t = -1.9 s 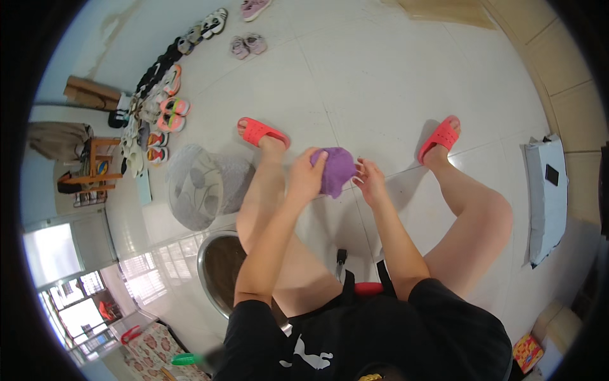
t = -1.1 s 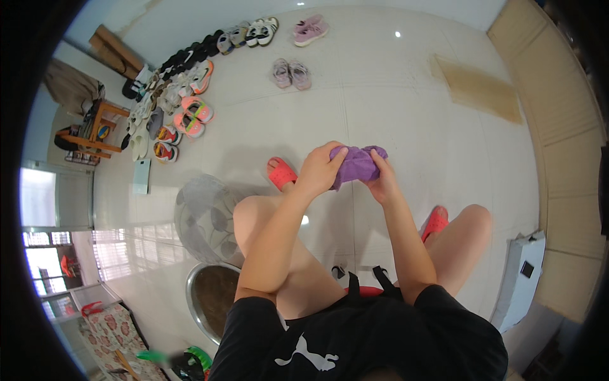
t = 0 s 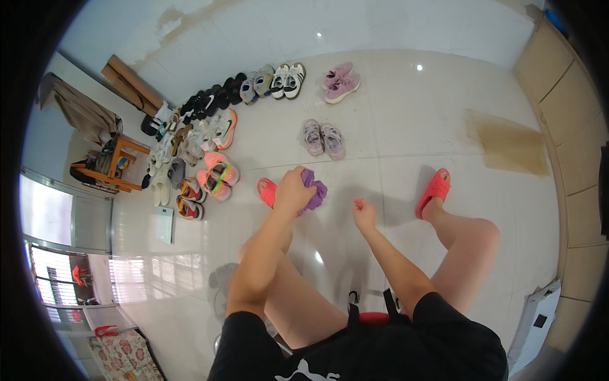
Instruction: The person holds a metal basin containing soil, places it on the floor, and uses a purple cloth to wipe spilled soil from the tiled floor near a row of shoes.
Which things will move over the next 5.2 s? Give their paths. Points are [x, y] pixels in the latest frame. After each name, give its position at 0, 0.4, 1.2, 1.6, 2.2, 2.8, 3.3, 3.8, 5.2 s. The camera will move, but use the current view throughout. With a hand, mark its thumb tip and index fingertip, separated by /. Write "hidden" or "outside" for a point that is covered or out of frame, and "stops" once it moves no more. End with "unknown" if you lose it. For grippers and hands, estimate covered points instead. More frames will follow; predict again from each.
purple cloth: [312, 190] [309, 175] [272, 122] [268, 128] [257, 122] [249, 136] [260, 114] [272, 129] [284, 170]
pair of small lilac-grey strap shoes: [324, 139] [324, 139] [344, 147] [294, 163] [260, 158] [259, 162] [264, 162] stops
pair of neon coral sneakers: [218, 175] [218, 175] [218, 175] [218, 175] [218, 175] [218, 175] [218, 175] [218, 175] [211, 147]
left hand: [315, 188]/[307, 171] [305, 176]/[300, 162] [270, 119]/[266, 110] [264, 127]/[260, 118] [252, 128]/[250, 122] [263, 122]/[262, 114] [254, 115]/[252, 110] [259, 105]/[259, 114] [230, 157]/[223, 160]
right hand: [355, 206]/[355, 199] [328, 175]/[327, 162] [362, 139]/[356, 146] [288, 148]/[293, 152] [262, 176]/[261, 169] [266, 182]/[258, 172] [262, 162]/[263, 157] [275, 117]/[268, 118] [283, 163]/[282, 161]

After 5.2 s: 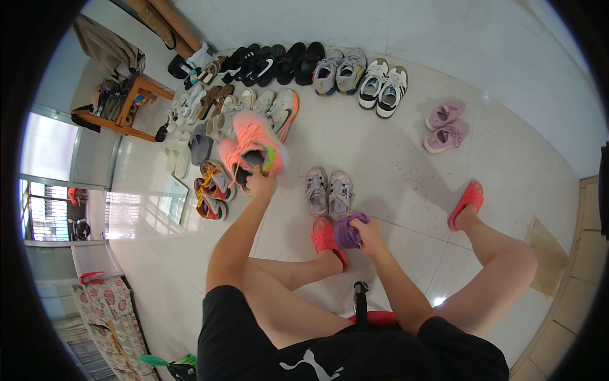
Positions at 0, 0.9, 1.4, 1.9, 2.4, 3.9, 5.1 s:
purple cloth: [349, 231] [362, 223] [375, 218] [388, 220] [390, 216] [294, 194] [287, 170]
pair of small lilac-grey strap shoes: [328, 192] [328, 192] [340, 195] [327, 198] [339, 236] [336, 241] [336, 241]
pair of neon coral sneakers: [252, 150] [311, 127] stops
left hand: [276, 170]/[263, 167] [301, 153]/[299, 139] [348, 205]/[340, 193] [319, 206]/[317, 193] [334, 247]/[329, 240] [300, 198]/[292, 188] [288, 175]/[289, 165]
right hand: [352, 222]/[349, 216] [365, 214]/[364, 208] [386, 205]/[386, 203] [400, 208]/[398, 208] [405, 211]/[395, 207] [377, 223]/[376, 221] [340, 215]/[337, 213]

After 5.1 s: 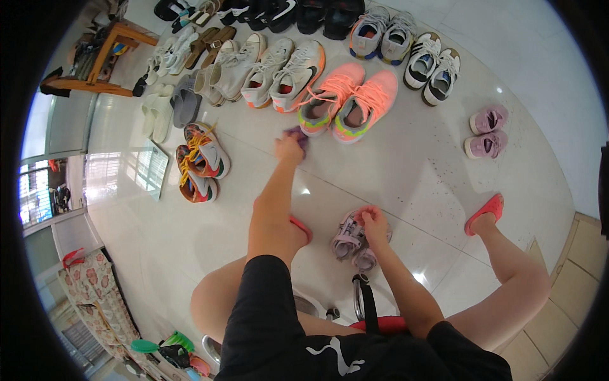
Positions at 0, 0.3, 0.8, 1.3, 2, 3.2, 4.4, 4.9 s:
purple cloth: [297, 142] [344, 175] [295, 191] [297, 212] [361, 211] [369, 238] [401, 202] [416, 203]
pair of multicolored sneakers with yellow laces: [202, 163] [202, 163] [193, 166] [194, 164] [241, 173] [288, 174] stops
pair of mauve knit sneakers: [486, 132] [486, 132] [486, 132] [486, 132] [486, 132] [486, 132] [494, 132] [474, 185]
left hand: [297, 149]/[299, 136] [336, 170]/[343, 162] [230, 161]/[217, 156] [221, 171]/[209, 170] [254, 168]/[242, 173] [379, 235]/[372, 217] [407, 202]/[399, 192] [424, 208]/[416, 177]
right hand: [364, 211]/[360, 209] [368, 205]/[365, 200] [299, 186]/[301, 175] [300, 208]/[301, 197] [370, 207]/[372, 196] [368, 235]/[377, 222] [485, 130]/[486, 134] [483, 179]/[476, 171]

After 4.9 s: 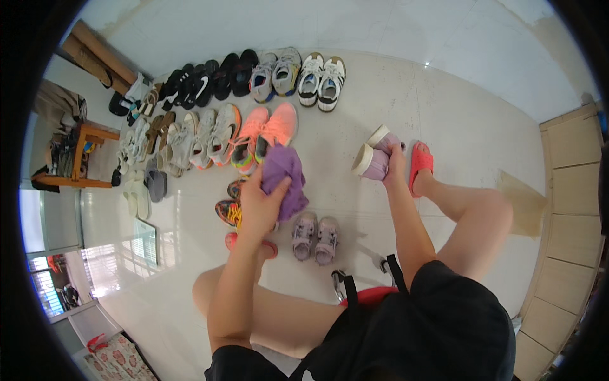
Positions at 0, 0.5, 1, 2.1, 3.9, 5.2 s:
purple cloth: [284, 180] [278, 183] [298, 196] [280, 184] [372, 239] [387, 250]
pair of mauve knit sneakers: [377, 153] [388, 184] [455, 170] [377, 185] [240, 211] [240, 211]
left hand: [288, 180]/[279, 165] [282, 184]/[272, 170] [302, 192]/[291, 178] [283, 179]/[273, 169] [353, 242]/[355, 221] [313, 233]/[320, 225]
right hand: [389, 145]/[384, 143] [390, 166]/[389, 163] [449, 172]/[438, 155] [381, 178]/[379, 184] [396, 233]/[404, 207] [448, 230]/[445, 215]

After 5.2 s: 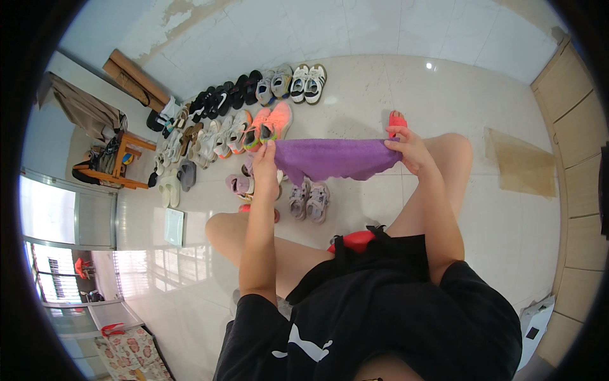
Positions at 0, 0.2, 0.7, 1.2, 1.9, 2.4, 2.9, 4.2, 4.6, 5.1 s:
purple cloth: [333, 159] [340, 150] [335, 140] [313, 120] [322, 159] [314, 166] [313, 157] [349, 173] stops
left hand: [272, 141]/[280, 141] [276, 134]/[280, 140] [279, 136]/[278, 140] [246, 118]/[233, 98] [277, 158]/[277, 144] [288, 151]/[288, 149] [315, 179]/[312, 177] [328, 205]/[321, 197] [334, 201]/[326, 192] [350, 186]/[340, 179]
right hand: [387, 141]/[386, 133] [391, 133]/[388, 123] [403, 122]/[396, 114] [394, 74]/[389, 77] [355, 153]/[359, 144] [337, 176]/[339, 176] [326, 186]/[321, 181] [356, 196]/[357, 188] [351, 193]/[352, 186] [354, 196]/[357, 189]

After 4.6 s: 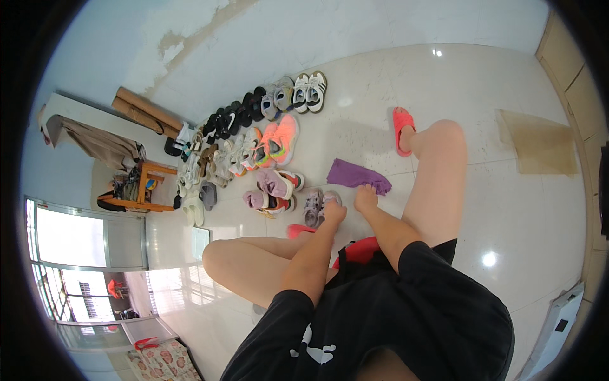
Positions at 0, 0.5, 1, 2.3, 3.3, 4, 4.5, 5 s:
purple cloth: [358, 176] [357, 177] [358, 181] [359, 151] [349, 136] [328, 141] [363, 131] [352, 107]
left hand: [342, 208]/[334, 200] [357, 190]/[348, 184] [356, 185]/[342, 171] [360, 149]/[351, 135] [349, 137]/[340, 126] [322, 140]/[307, 136] [361, 130]/[351, 118] [356, 107]/[348, 94]
right hand: [358, 198]/[359, 191] [363, 200]/[365, 193] [370, 196]/[367, 187] [373, 166]/[368, 156] [364, 149]/[358, 142] [339, 150]/[335, 145] [374, 149]/[371, 140] [362, 124]/[361, 117]

